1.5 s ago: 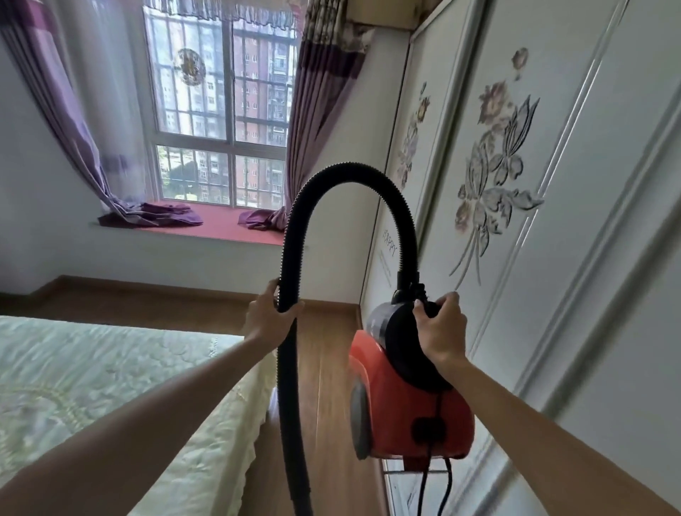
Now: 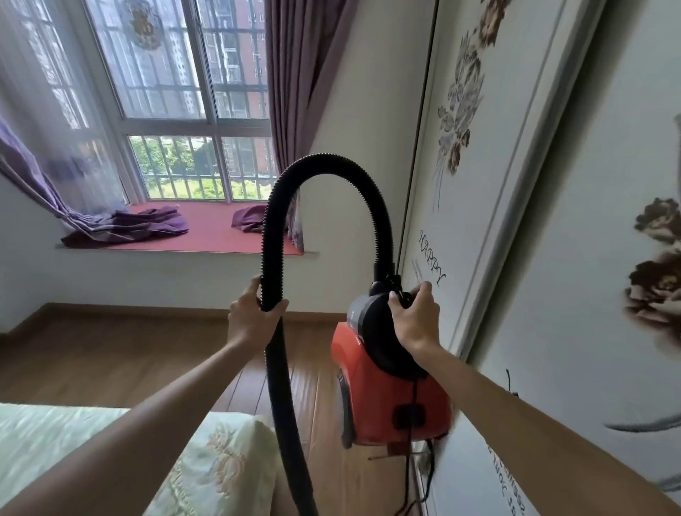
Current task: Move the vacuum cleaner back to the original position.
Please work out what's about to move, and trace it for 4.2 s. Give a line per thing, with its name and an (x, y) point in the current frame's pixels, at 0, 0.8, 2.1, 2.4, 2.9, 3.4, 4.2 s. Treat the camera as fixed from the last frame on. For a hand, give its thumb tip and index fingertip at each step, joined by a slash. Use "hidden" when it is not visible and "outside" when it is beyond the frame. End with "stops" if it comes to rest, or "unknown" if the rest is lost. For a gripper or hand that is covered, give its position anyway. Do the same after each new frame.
red vacuum cleaner with black hose: (389, 375) (369, 288) (374, 288) (369, 302) (367, 321) (370, 326) (370, 332)
left hand: (285, 299)/(265, 272) (307, 249)/(297, 233) (339, 277)/(337, 272) (337, 294)/(334, 289) (344, 311)/(342, 306) (344, 318)/(341, 314) (341, 324)/(335, 322)
right hand: (394, 289)/(411, 297) (377, 244)/(387, 249) (377, 274)/(382, 273) (372, 291)/(377, 290) (373, 312)/(377, 313) (374, 316)/(378, 317) (374, 320)/(379, 321)

